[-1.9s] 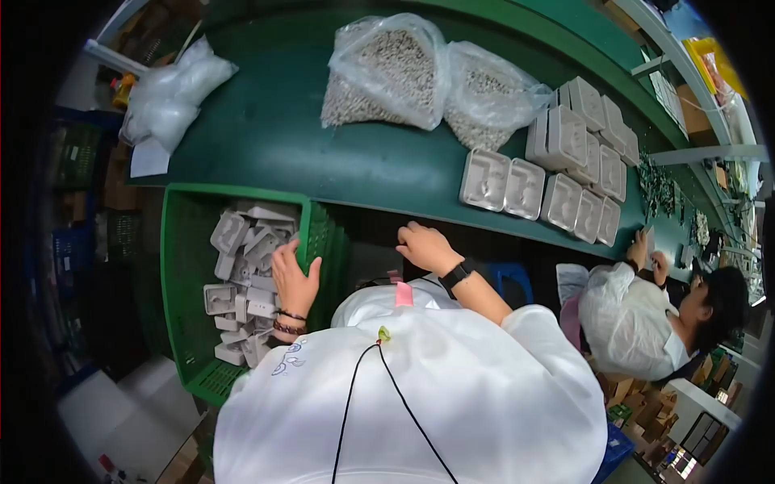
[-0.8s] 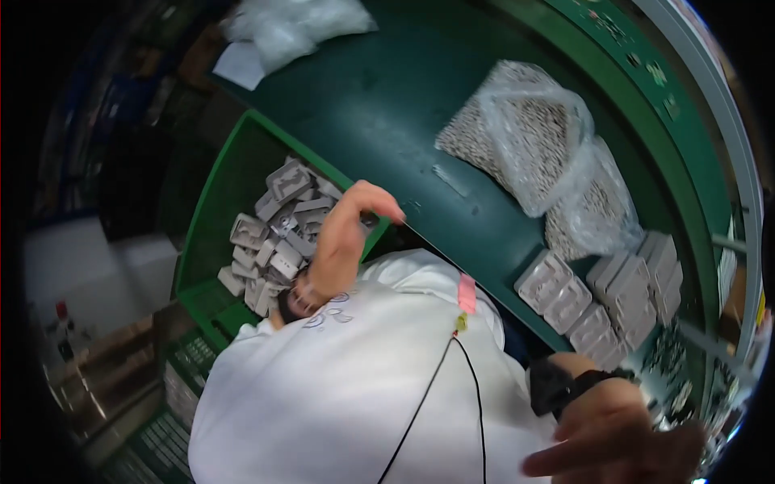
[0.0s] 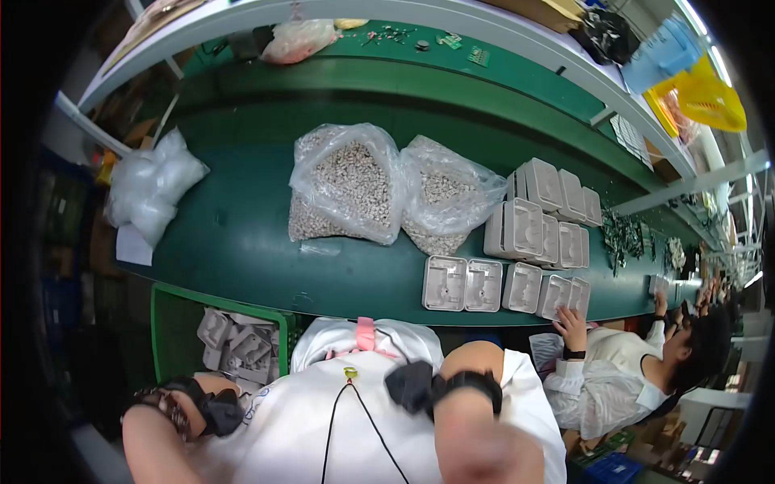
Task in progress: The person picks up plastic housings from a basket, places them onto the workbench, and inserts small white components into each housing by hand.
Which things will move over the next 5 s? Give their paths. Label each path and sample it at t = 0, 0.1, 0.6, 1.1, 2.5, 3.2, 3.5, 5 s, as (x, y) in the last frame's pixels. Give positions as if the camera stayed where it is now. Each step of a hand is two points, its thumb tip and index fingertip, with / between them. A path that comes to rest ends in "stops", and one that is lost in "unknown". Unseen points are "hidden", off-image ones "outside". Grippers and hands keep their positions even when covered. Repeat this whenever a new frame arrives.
white plastic housing: hidden hidden hidden hidden (260, 247) (279, 226) (278, 217) (399, 282)
white plastic housing: hidden hidden hidden hidden (212, 218) (280, 181) (292, 190) (331, 268)
right hand: outside (561, 467)/(547, 447) (361, 299)/(353, 286) (350, 340)/(343, 328) (293, 335)/(276, 307) (281, 330)/(297, 299) (277, 332)/(295, 300) (416, 301)/(412, 297)

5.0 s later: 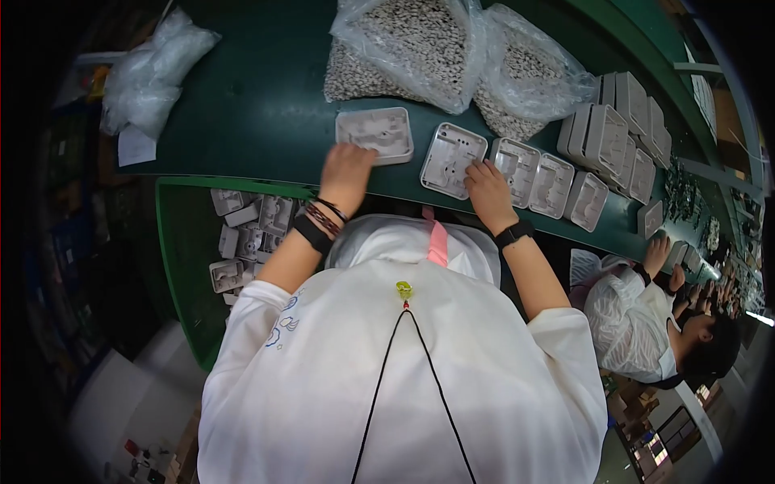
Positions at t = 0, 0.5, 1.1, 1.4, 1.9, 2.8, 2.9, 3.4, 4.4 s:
white plastic housing: (453, 160) (449, 153) (468, 155) stops
white plastic housing: (374, 136) (388, 142) (407, 149) stops
white plastic housing: hidden hidden hidden hidden hidden hidden hidden (256, 234) (304, 96)
white plastic housing: hidden hidden hidden hidden hidden hidden hidden (263, 253) (250, 186)
white plastic housing: hidden hidden hidden hidden hidden hidden hidden (214, 235) (214, 155)
left hand: (363, 166)/(371, 151) (383, 144)/(375, 126) (246, 220)/(238, 217) (308, 214)/(295, 201) (307, 210)/(304, 199) (309, 210)/(307, 196) (307, 213)/(302, 197) (243, 249)/(226, 237) (205, 177)/(200, 160)
right hand: (471, 187)/(467, 181) (433, 160)/(440, 141) (450, 146)/(446, 140) (422, 156)/(418, 151) (406, 186)/(401, 182) (415, 206)/(414, 198) (414, 205)/(413, 198) (385, 186)/(381, 180) (329, 119)/(318, 80)

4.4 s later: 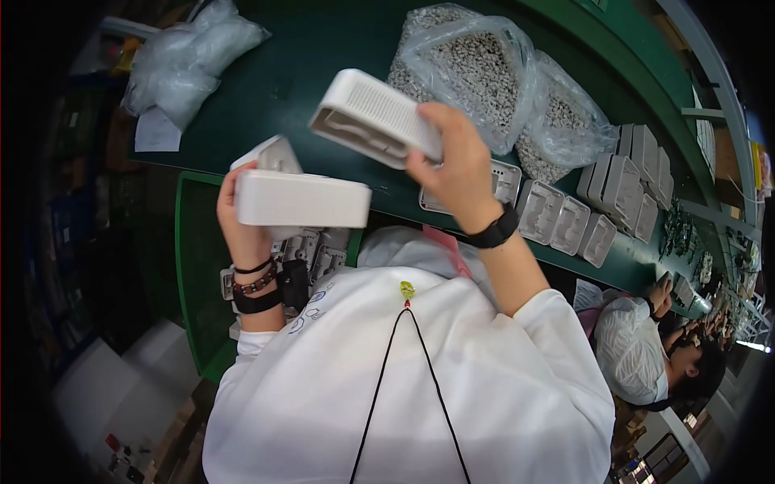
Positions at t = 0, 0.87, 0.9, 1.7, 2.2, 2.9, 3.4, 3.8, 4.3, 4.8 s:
white plastic housing: (539, 212) (539, 212) (539, 212) (539, 212) (539, 212) (539, 212) (548, 226) (562, 230) (596, 246) (612, 253)
white plastic housing: (569, 225) (569, 225) (569, 225) (569, 225) (569, 225) (571, 225) (569, 228) (579, 238) (613, 257) (623, 262)
white plastic housing: (597, 240) (597, 240) (597, 240) (597, 240) (597, 240) (597, 240) (597, 240) (607, 255) (631, 271) (635, 273)
white plastic housing: (503, 186) (503, 186) (503, 186) (503, 186) (503, 186) (503, 186) (503, 186) (503, 186) (503, 186) (575, 228)
white plastic housing: (436, 196) (436, 196) (436, 196) (436, 196) (436, 196) (436, 196) (436, 196) (436, 196) (436, 196) (540, 219)
white plastic housing: (375, 119) (396, 171) (396, 172) (396, 172) (396, 172) (396, 172) (396, 172) (396, 172) (396, 172) (495, 203)
white plastic housing: (303, 198) (301, 157) (304, 155) (341, 158) (348, 160) (348, 160) (348, 160) (348, 160) (348, 160) (448, 193)
white plastic housing: (269, 160) (240, 123) (243, 122) (222, 140) (294, 148) (286, 138) (285, 143) (287, 146) (308, 155) (401, 172)
left hand: (256, 181)/(252, 161) (269, 135)/(257, 123) (273, 131)/(260, 120) (239, 177)/(235, 185) (268, 158)/(273, 155) (287, 137)/(280, 124) (294, 138)/(275, 129) (295, 141)/(274, 133) (314, 149)/(293, 141) (404, 168)/(379, 157)
right hand: (413, 150)/(414, 112) (378, 130)/(369, 118) (374, 122)/(367, 107) (354, 133)/(358, 123) (385, 137)/(389, 122) (538, 236)/(555, 229) (543, 234)/(581, 233) (555, 243)/(588, 244) (598, 257)/(624, 260) (554, 234)/(579, 232)

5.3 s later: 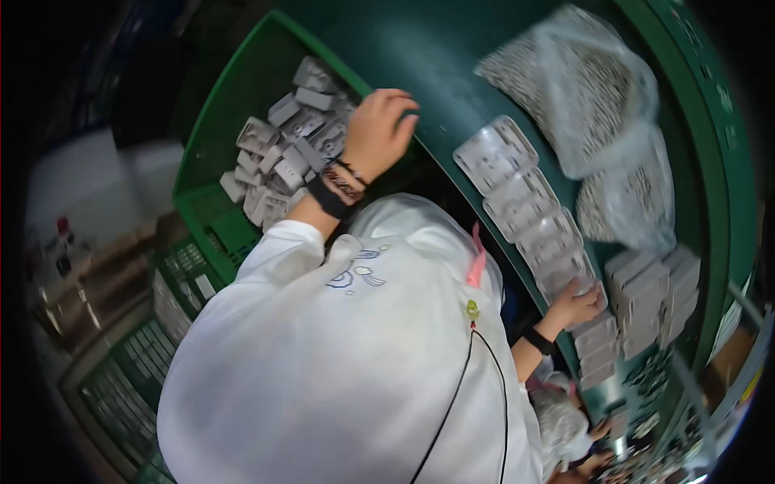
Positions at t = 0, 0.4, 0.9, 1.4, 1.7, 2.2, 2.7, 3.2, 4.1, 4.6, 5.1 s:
white plastic housing: hidden hidden hidden hidden hidden hidden hidden hidden hidden (356, 157) (237, 144)
white plastic housing: hidden hidden hidden hidden hidden hidden hidden hidden (349, 184) (355, 170) (335, 95)
left hand: (412, 120)/(414, 104) (317, 150)/(307, 138) (331, 144)/(320, 136) (343, 144)/(342, 138) (342, 111)/(354, 117) (348, 118)/(336, 112) (331, 167)/(342, 155) (330, 177)/(344, 151) (345, 172)/(352, 157) (346, 154)/(358, 159) (307, 76)/(343, 91)
right hand: (569, 275)/(593, 277) (505, 219)/(514, 197) (484, 228)/(492, 211) (469, 225)/(478, 209) (461, 235)/(472, 218) (451, 230)/(458, 214) (448, 225)/(454, 210) (448, 223)/(456, 206) (441, 224)/(450, 210) (440, 222)/(449, 209) (386, 171)/(434, 120)

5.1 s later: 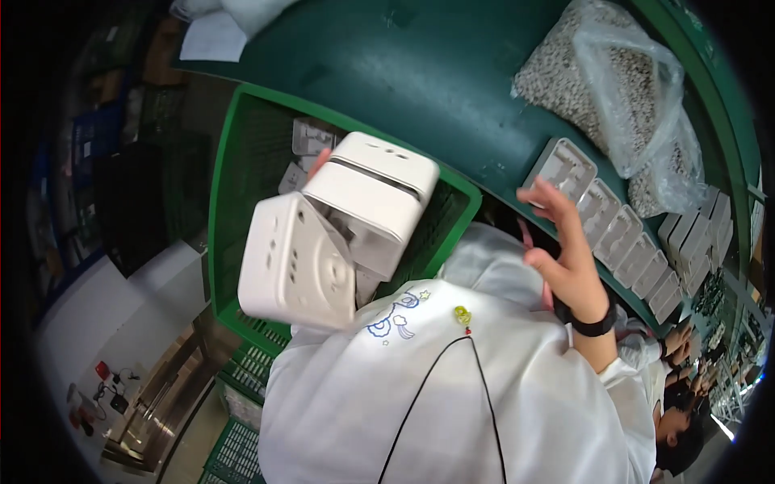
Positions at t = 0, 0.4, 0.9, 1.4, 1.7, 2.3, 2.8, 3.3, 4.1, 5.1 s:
white plastic housing: (297, 261) (602, 232) (651, 231) (485, 126) (491, 136) (525, 144) stops
white plastic housing: (387, 167) (652, 182) (673, 212) (656, 251) (635, 234) (656, 212) (429, 91) (423, 98) (473, 105) (473, 105)
white plastic housing: (361, 218) (657, 246) (683, 258) (687, 292) (677, 287) (677, 294) (680, 307) (688, 309) (592, 209) (360, 69)
left hand: (347, 155)/(388, 156) (634, 169)/(627, 132) (645, 209)/(647, 189) (463, 114)/(456, 85) (471, 130)/(466, 97) (643, 247)/(657, 175) (414, 85)/(400, 70) (414, 94)/(407, 75) (563, 176)/(602, 152) (367, 53)/(347, 37)
right hand: (515, 261)/(532, 183) (644, 266)/(669, 197) (672, 256)/(684, 229) (674, 303)/(672, 281) (666, 297)/(663, 264) (662, 298)/(677, 249) (673, 309)/(675, 276) (674, 304)/(679, 274) (630, 258)/(653, 233) (602, 286)/(616, 274)

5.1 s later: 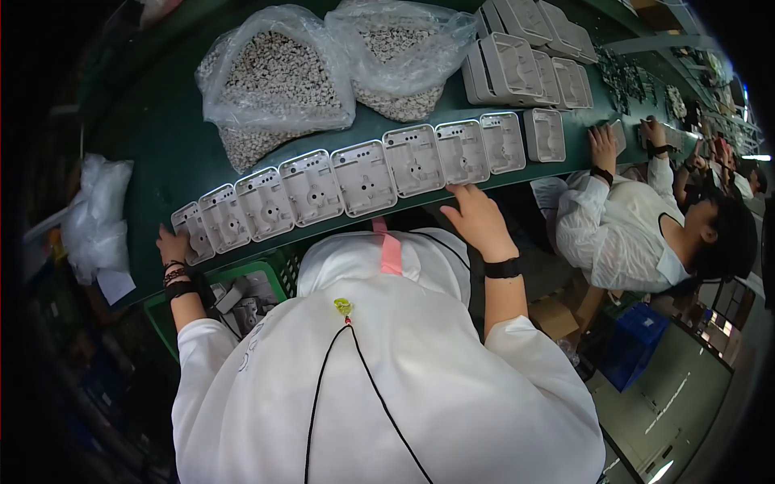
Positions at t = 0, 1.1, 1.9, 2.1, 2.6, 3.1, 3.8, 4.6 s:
white plastic housing: (191, 232) hidden hidden hidden hidden hidden (214, 234) (214, 234)
handful of small white components: hidden hidden hidden hidden hidden (254, 57) (339, 132) (480, 168)
left hand: (180, 227)/(166, 226) (266, 72)/(256, 65) (272, 68)/(254, 60) (271, 70)/(252, 55) (276, 70)/(265, 58) (265, 53)/(255, 52) (329, 103)/(342, 108) (470, 174)/(471, 185)
right hand: (445, 210)/(449, 188) (455, 168)/(463, 163) (439, 166)/(458, 141) (444, 165)/(461, 142) (440, 164)/(457, 139) (443, 165)/(460, 139) (401, 141)/(411, 123) (485, 183)/(489, 164)

